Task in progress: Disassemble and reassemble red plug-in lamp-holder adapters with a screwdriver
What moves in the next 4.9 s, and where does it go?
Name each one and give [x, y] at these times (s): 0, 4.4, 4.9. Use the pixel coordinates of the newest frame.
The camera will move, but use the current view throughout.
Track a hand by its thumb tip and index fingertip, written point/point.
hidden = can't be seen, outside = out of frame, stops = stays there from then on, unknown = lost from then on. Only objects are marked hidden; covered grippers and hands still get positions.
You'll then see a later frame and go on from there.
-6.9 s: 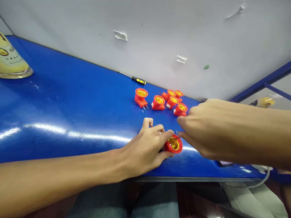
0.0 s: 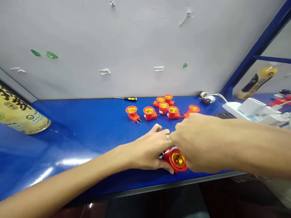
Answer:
left hand: [177, 173]/[178, 160] [184, 163]/[181, 158] [184, 163]/[184, 155]
right hand: [191, 158]/[195, 159] [196, 132]/[179, 126] [196, 139]/[179, 128]

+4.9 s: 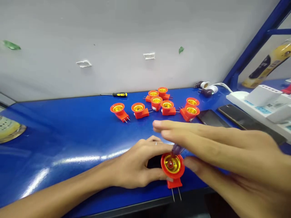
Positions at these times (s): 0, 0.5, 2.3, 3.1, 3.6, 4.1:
red plug-in lamp-holder adapter: [173, 168] [173, 170] [171, 174] [170, 173] [152, 156] [143, 133]
screwdriver with clear and red handle: [175, 151] [181, 156] hidden [176, 176] [203, 162] [186, 148]
left hand: [178, 178]/[178, 165] [175, 181]/[174, 173] [184, 208]/[173, 161] [180, 190]/[164, 169] [157, 163]/[160, 149] [152, 133]/[147, 132]
right hand: [191, 155]/[165, 140] [186, 151]/[177, 147] unknown

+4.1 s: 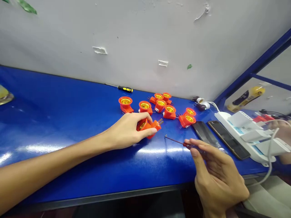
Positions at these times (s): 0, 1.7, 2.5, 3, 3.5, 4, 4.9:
red plug-in lamp-holder adapter: [149, 128] [151, 137] [150, 137] [150, 136] [151, 137] [152, 139] [154, 140]
screwdriver with clear and red handle: [186, 145] [201, 146] [195, 142] [196, 144] [226, 151] [177, 144] [186, 146]
small metal screw: [165, 136] [164, 126] [161, 124] [160, 125] [161, 130] [165, 132] [172, 136]
left hand: [159, 129]/[151, 128] [153, 124]/[157, 136] [154, 123]/[159, 135] [152, 121]/[159, 133] [154, 124]/[157, 134] [156, 127]/[157, 135] [159, 129]/[157, 138]
right hand: [190, 153]/[201, 146] [211, 162]/[231, 162] [201, 153]/[221, 151] [215, 151]/[227, 154] [266, 154]/[265, 151] [167, 136]/[165, 133] [174, 138]/[174, 138]

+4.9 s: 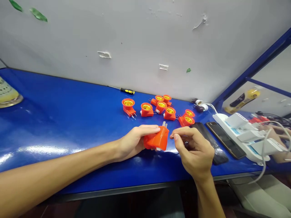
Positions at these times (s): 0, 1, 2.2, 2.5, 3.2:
red plug-in lamp-holder adapter: [157, 139] [157, 143] [156, 145] [156, 144] [155, 141]
screwdriver with clear and red handle: [186, 144] [186, 145] [208, 138] [215, 136] [205, 132]
left hand: [161, 129]/[160, 137] [165, 133]/[162, 146] [162, 134]/[165, 146] unknown
right hand: [175, 137]/[175, 137] [169, 140]/[170, 144] [164, 133]/[169, 129] outside/[274, 147] [234, 126]/[215, 124]

